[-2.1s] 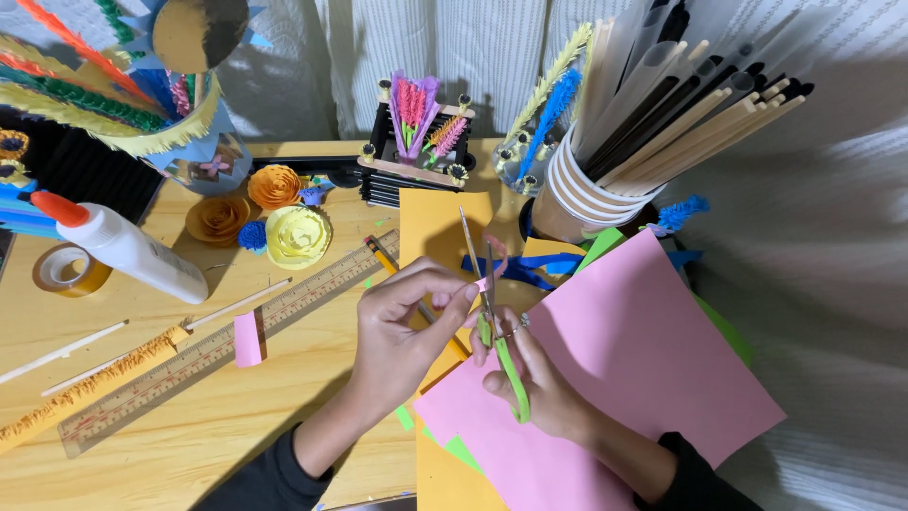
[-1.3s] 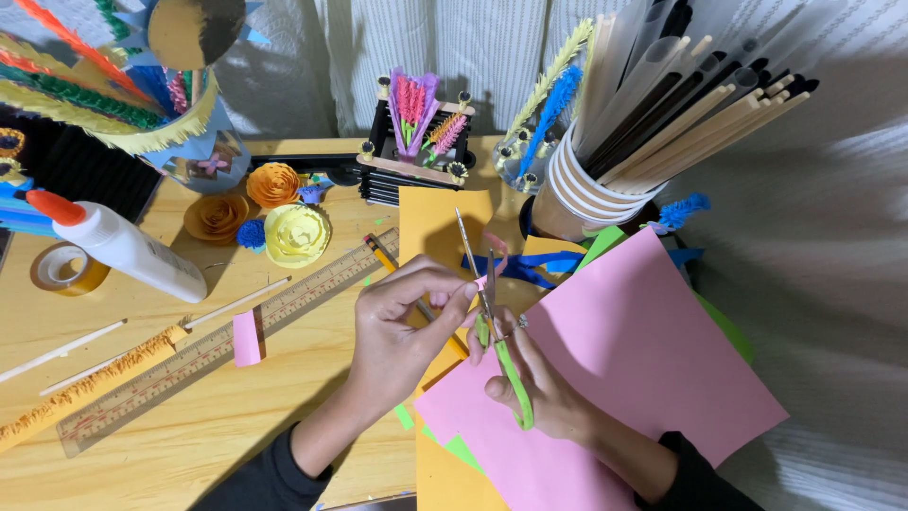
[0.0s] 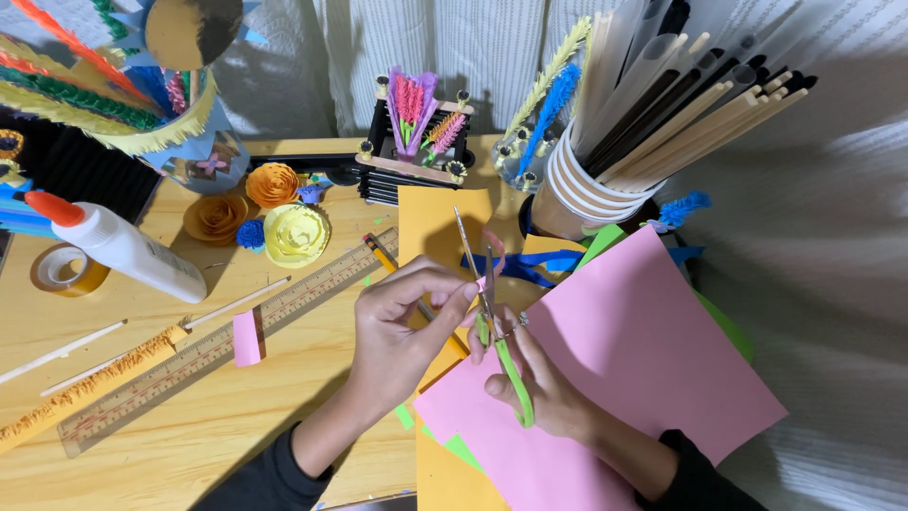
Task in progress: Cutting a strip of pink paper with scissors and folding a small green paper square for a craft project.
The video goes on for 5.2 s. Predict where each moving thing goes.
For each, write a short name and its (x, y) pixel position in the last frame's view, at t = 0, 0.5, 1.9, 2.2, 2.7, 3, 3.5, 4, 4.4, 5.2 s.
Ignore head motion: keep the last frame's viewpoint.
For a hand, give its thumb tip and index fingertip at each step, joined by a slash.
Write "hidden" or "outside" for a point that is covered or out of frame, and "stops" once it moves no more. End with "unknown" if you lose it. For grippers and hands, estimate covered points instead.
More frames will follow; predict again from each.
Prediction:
right hand: (490, 381)/(466, 324) (470, 370)/(468, 330) (474, 372)/(468, 323) (483, 377)/(466, 323) (473, 370)/(466, 325) (488, 376)/(466, 324) (473, 370)/(468, 327) (479, 375)/(465, 324) (491, 385)/(466, 332) (486, 376)/(465, 326)

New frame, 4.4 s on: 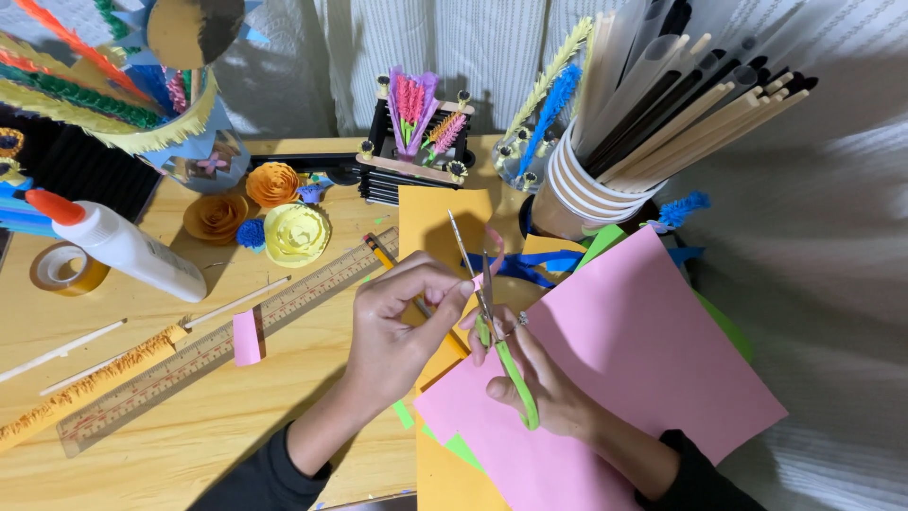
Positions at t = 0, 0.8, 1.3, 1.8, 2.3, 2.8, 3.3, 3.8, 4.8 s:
right hand: (493, 384)/(467, 331) (487, 375)/(466, 325) (486, 377)/(469, 325) (486, 378)/(468, 306) (494, 385)/(466, 316) (477, 375)/(469, 325) (475, 372)/(468, 326) (490, 382)/(465, 325) (483, 377)/(465, 327)

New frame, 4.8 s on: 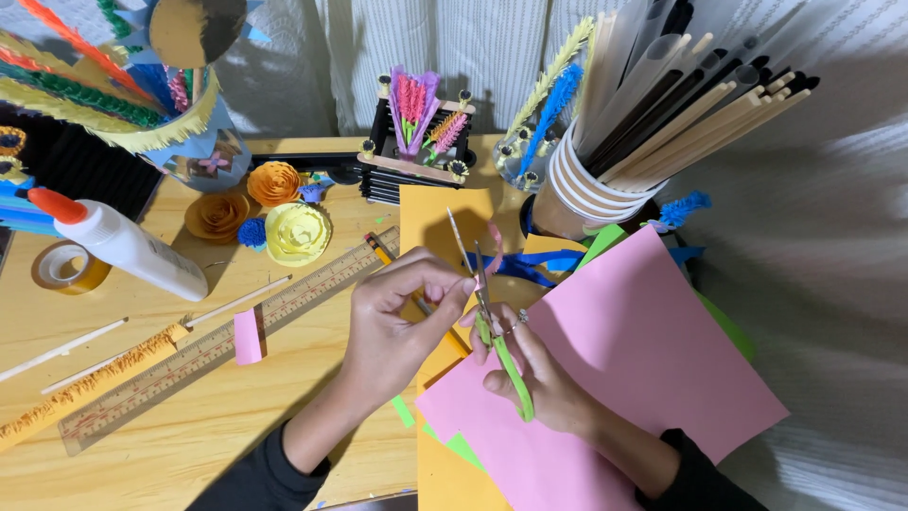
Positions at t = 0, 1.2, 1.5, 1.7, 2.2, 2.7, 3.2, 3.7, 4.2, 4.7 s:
green-handled scissors: (494, 329) (493, 332) (490, 327) (493, 331) (489, 326) (492, 328) (493, 324) (494, 322) (484, 330) (485, 362)
thin pink paper strip: (498, 258) (501, 259) (500, 259) (498, 257) (491, 253) (493, 253) (490, 251) (489, 254) (481, 261) (460, 281)
left hand: (472, 284)/(467, 313) (466, 283)/(460, 304) (471, 284)/(464, 306) (466, 282)/(461, 307) (469, 283)/(466, 308) (471, 284)/(469, 302) (470, 281)/(470, 298) (438, 256)/(470, 271) (423, 232)/(475, 249) (462, 289)/(471, 258)
right hand: (483, 378)/(465, 327) (483, 378)/(466, 323) (470, 369)/(464, 325) (485, 378)/(463, 321) (471, 370)/(463, 321) (477, 371)/(463, 315) (475, 363)/(466, 320) (472, 361)/(469, 323) (467, 375)/(467, 333) (483, 415)/(478, 353)

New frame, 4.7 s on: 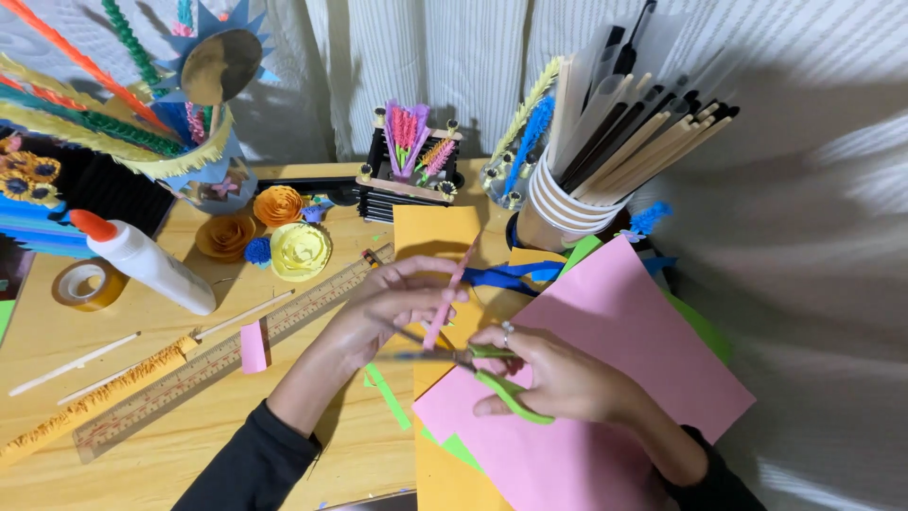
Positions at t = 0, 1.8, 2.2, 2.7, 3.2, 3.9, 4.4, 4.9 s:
green-handled scissors: (475, 363) (515, 328) (512, 434) outside (699, 479) (685, 488) (623, 462) (597, 442)
thin pink paper strip: (451, 291) (342, 324) stops
small green paper square: (458, 449) (458, 449) (458, 449) (458, 449) (458, 449) (487, 434) (481, 445) (403, 445)
large pink paper sheet: (589, 380) (589, 380) (589, 380) (589, 380) (621, 346) (610, 348) (596, 345) (595, 341)
right hand: (475, 411)/(469, 356) (554, 352)/(532, 300) (547, 485)/(521, 439) outside/(565, 489) outside/(709, 433) (654, 496)/(688, 427) (592, 481)/(623, 420) (554, 484)/(582, 444)

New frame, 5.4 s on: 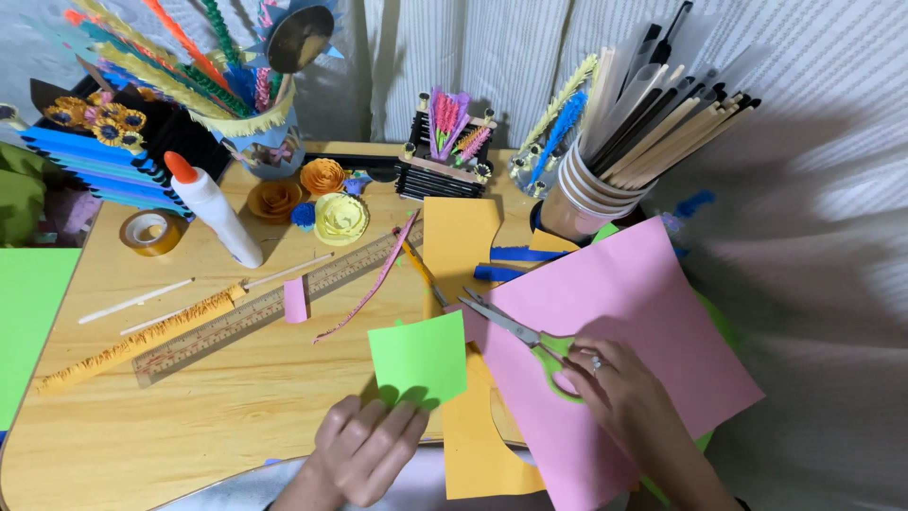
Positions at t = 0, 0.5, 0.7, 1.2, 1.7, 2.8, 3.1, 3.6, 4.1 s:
small green paper square: (418, 361) (477, 244) (465, 251) (447, 286) (454, 294) stops
left hand: (416, 427)/(420, 411) (461, 271)/(457, 254) (419, 240)/(430, 189) (457, 266)/(464, 263) (461, 275)/(470, 269) stops
right hand: (570, 377)/(568, 356) (502, 224)/(504, 210) (490, 226)/(493, 199) (480, 243)/(467, 245) (468, 263)/(463, 263) stops

